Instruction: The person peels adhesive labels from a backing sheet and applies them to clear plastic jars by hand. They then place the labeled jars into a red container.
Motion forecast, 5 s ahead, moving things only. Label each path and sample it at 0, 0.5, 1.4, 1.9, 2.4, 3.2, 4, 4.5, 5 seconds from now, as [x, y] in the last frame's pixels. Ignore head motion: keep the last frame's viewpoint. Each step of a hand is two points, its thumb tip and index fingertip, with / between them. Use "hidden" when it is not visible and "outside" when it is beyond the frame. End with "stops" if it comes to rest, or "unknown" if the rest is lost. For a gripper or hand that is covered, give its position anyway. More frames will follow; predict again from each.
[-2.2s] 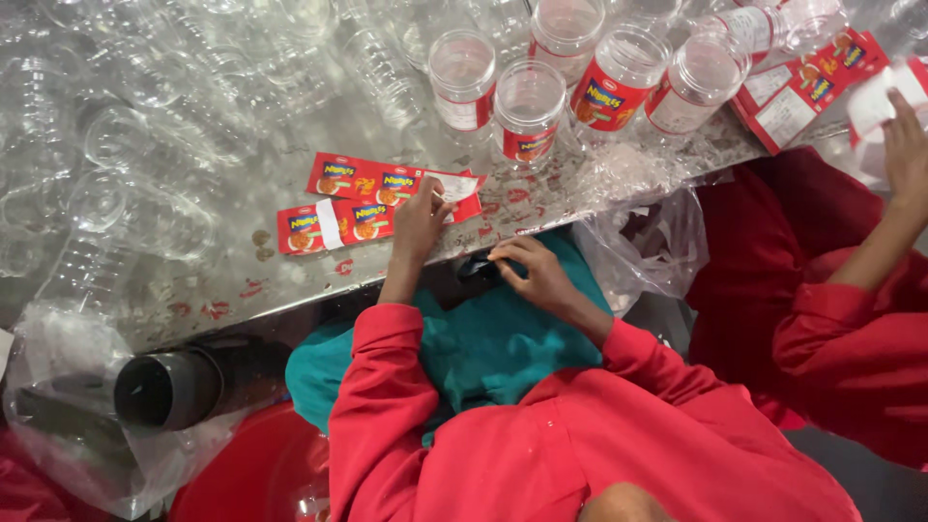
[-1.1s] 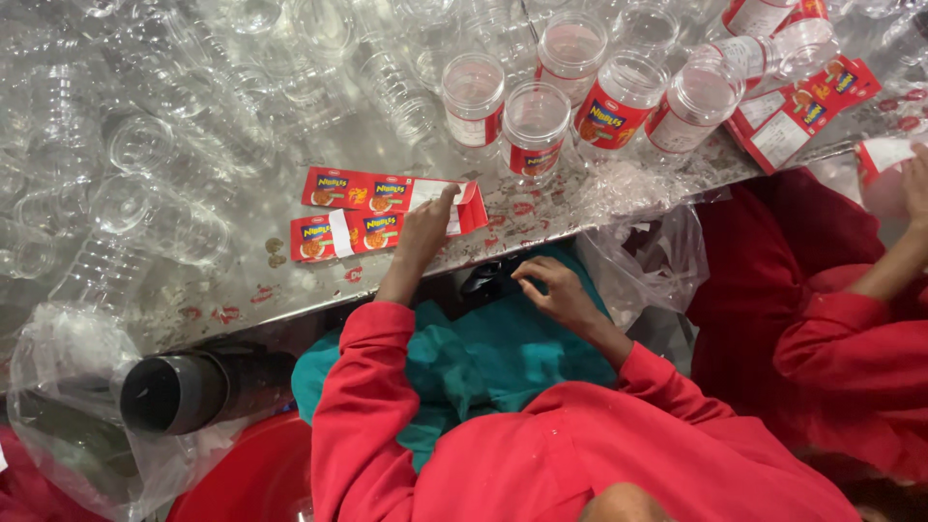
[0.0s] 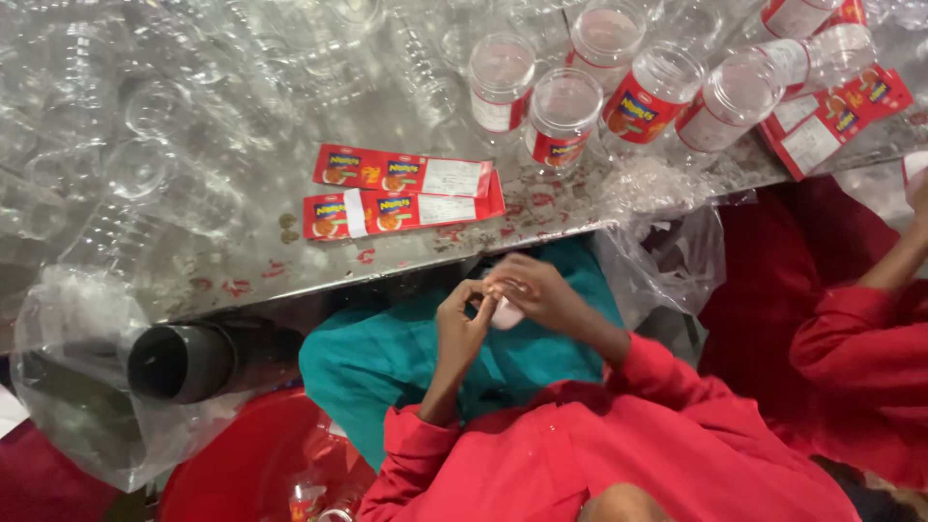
red Nibbles label: [503, 304] [517, 329] [474, 362] [506, 340] [515, 322] [525, 321] [613, 305] [546, 388] [516, 393]
clear plastic jar: hidden hidden hidden hidden hidden hidden [456, 357] [512, 379] [510, 385]
left hand: [496, 294]/[490, 292] [512, 312]/[514, 304] [520, 319]/[518, 296] [546, 323]/[541, 317] [525, 314]/[531, 310] [419, 238]/[411, 217] [455, 340]/[408, 304] [498, 396]/[484, 393] [484, 394]/[461, 372]
right hand: [500, 285]/[496, 270] [524, 307]/[523, 301] [546, 325]/[542, 314] [557, 321]/[554, 308] [609, 269]/[603, 275] [519, 306]/[516, 296] [621, 280]/[621, 278] [551, 372]/[551, 368] [536, 361]/[534, 346]

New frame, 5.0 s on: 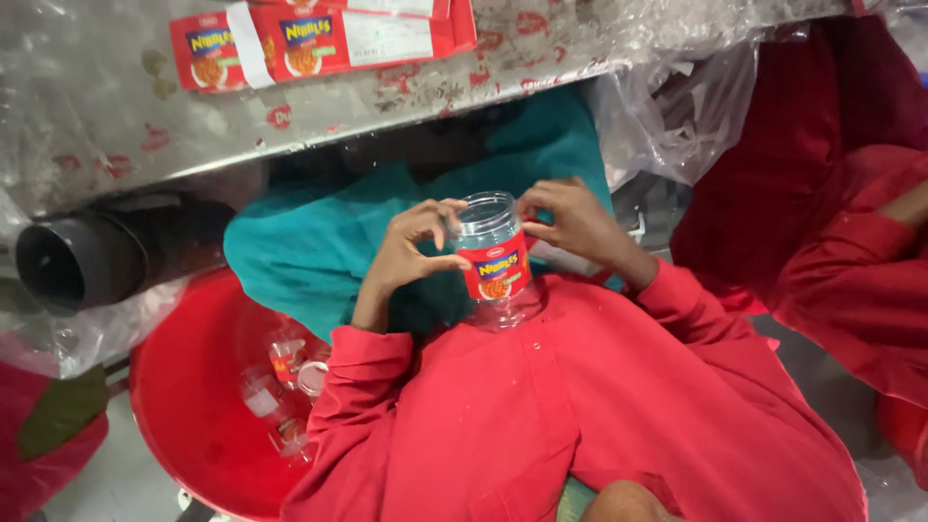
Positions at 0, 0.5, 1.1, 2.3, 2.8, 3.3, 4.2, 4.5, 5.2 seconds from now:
red Nibbles label: [500, 267] [478, 159] [489, 194] hidden hidden hidden hidden hidden hidden
clear plastic jar: [494, 258] [488, 150] [489, 198] hidden hidden hidden hidden hidden hidden
red Nibbles label: hidden hidden hidden outside outside outside outside outside [397, 273]
large labeled plastic jar: hidden [858, 35] [858, 35] outside outside outside hidden hidden hidden
left hand: [465, 267]/[439, 243] [458, 198]/[454, 196] [468, 196]/[456, 195] outside [427, 6]/outside [435, 11]/outside [424, 9]/outside outside [451, 280]/[450, 268]
right hand: [526, 232]/[526, 214] [501, 205]/[546, 175] [527, 164]/[540, 131] outside [740, 7]/outside [552, 140]/[548, 123] [491, 180]/[482, 169] [436, 79]/[432, 24] [394, 30]/outside

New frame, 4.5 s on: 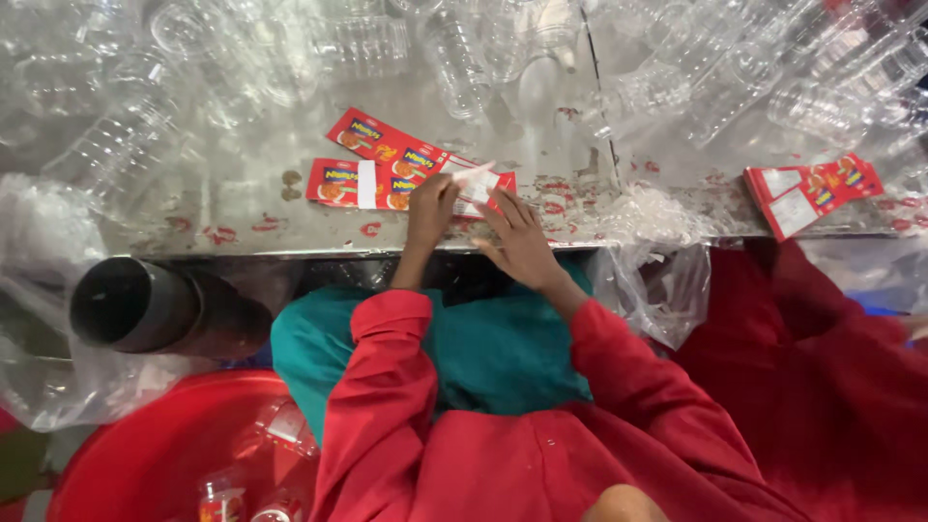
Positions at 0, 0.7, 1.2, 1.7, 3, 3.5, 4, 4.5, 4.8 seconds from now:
red Nibbles label: [413, 160] [451, 371] [506, 463] [514, 430] [511, 382] [485, 350] [420, 349] [473, 345] [457, 333]
loose stack of red labels: [413, 160] [412, 161] [401, 146] [406, 139] [432, 171] stops
left hand: [456, 186]/[451, 180] [495, 382]/[494, 373] [488, 467]/[485, 460] [517, 398]/[505, 397] [519, 331]/[525, 320] [461, 310]/[461, 309] [393, 333]/[355, 327] [517, 348]/[511, 345] [514, 348]/[521, 339]
right hand: [481, 244]/[485, 211] [449, 213]/[451, 183] [419, 184]/[419, 156] [402, 192]/[400, 138] [528, 333]/[532, 319] [580, 291]/[580, 281] [516, 355]/[515, 348] [528, 349]/[529, 339] [524, 341]/[527, 339]

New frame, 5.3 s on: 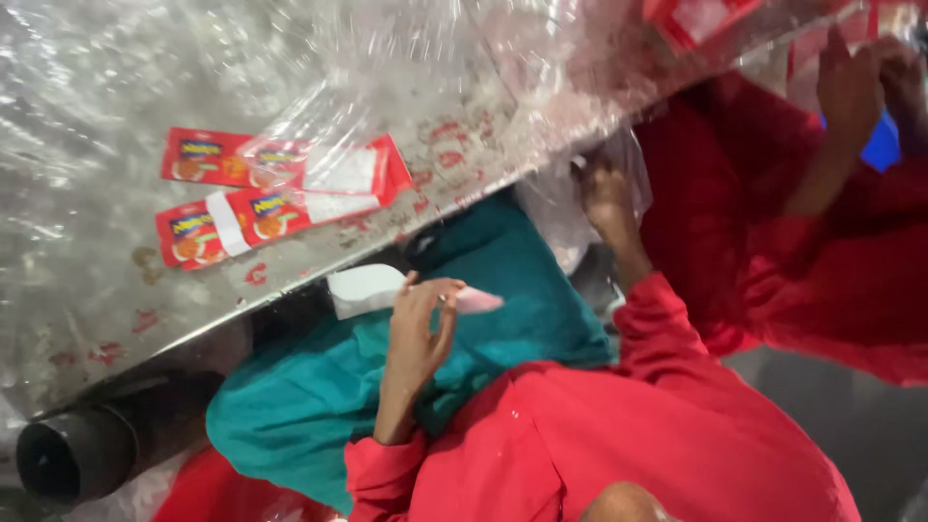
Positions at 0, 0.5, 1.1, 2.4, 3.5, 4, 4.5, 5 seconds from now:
red Nibbles label: [410, 293] [436, 226] [431, 318] [597, 145] [879, 316] [587, 322] [510, 323] [490, 330]
clear plastic jar: hidden hidden [332, 133] [332, 133] [332, 133] [481, 322] stops
left hand: [445, 296]/[450, 287] [425, 209]/[445, 199] [399, 299]/[416, 297] [384, 353]/[366, 332] [391, 208]/[358, 175] [481, 328]/[460, 316] [464, 349]/[452, 348] [450, 337]/[421, 317]
right hand: [587, 168]/[588, 156] [465, 113]/[521, 21] [466, 321]/[441, 275] [610, 121]/[602, 121] [764, 193]/[750, 195] [580, 291]/[583, 298] [526, 301]/[522, 286] [507, 296]/[495, 269]

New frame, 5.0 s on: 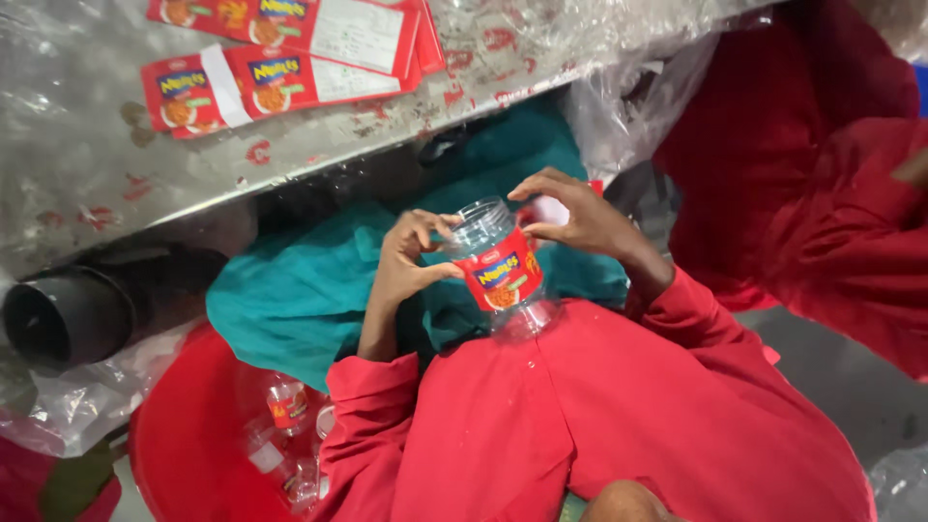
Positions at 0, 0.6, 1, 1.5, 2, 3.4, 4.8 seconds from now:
red Nibbles label: [505, 270] [443, 170] [453, 179] [446, 190] [213, 437] hidden hidden
clear plastic jar: [502, 270] [449, 170] [435, 191] [427, 199] [192, 451] hidden hidden
red Nibbles label: hidden [267, 12] [267, 12] [267, 12] [267, 12] [276, 2] [453, 206]
left hand: [461, 273]/[431, 248] [420, 197]/[420, 206] [418, 222]/[424, 221] [413, 224]/[415, 221] [184, 366]/[147, 373] [382, 64]/[395, 10] [464, 189]/[463, 183]
right hand: [528, 234]/[518, 203] [481, 214]/[546, 131] [465, 218]/[462, 211] [466, 202]/[464, 190] [617, 121]/[635, 102] [484, 151]/[477, 132] [481, 193]/[472, 180]

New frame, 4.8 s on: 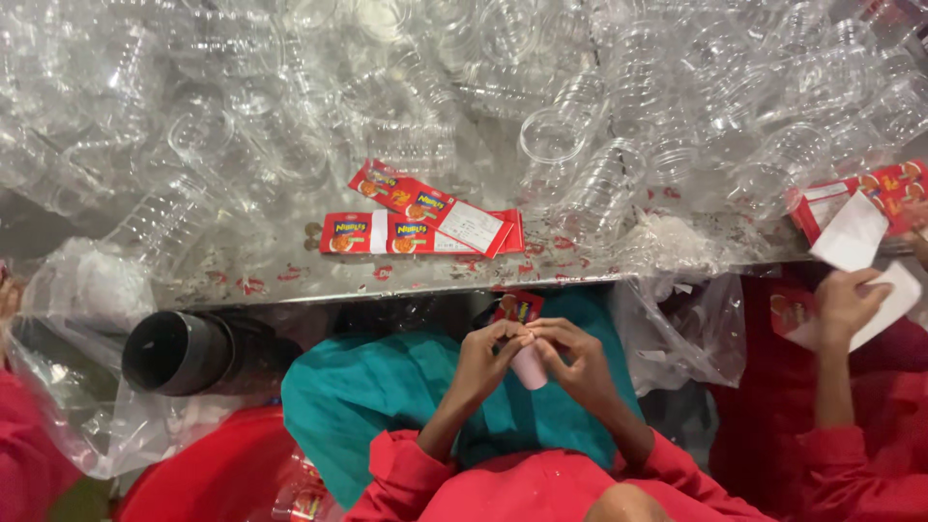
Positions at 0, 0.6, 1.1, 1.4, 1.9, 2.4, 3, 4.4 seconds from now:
red Nibbles label: [523, 341] [514, 330] [459, 335] [500, 349] [490, 340] [528, 349] [647, 350] [525, 373]
clear plastic jar: [550, 152] [550, 152] [550, 152] [550, 152] [550, 152] [550, 152] [550, 152] [538, 361]
left hand: [527, 339]/[526, 336] [488, 317]/[492, 311] [515, 331]/[516, 311] [539, 340]/[536, 334] [534, 343]/[543, 336] [534, 349]/[538, 348] [522, 193]/[522, 174] [487, 389]/[481, 364]
right hand: [539, 345]/[534, 334] [585, 315]/[582, 305] [546, 353]/[543, 344] [557, 341]/[559, 333] [552, 342]/[553, 332] [679, 308]/[679, 291] [656, 331]/[653, 331] [543, 393]/[543, 344]

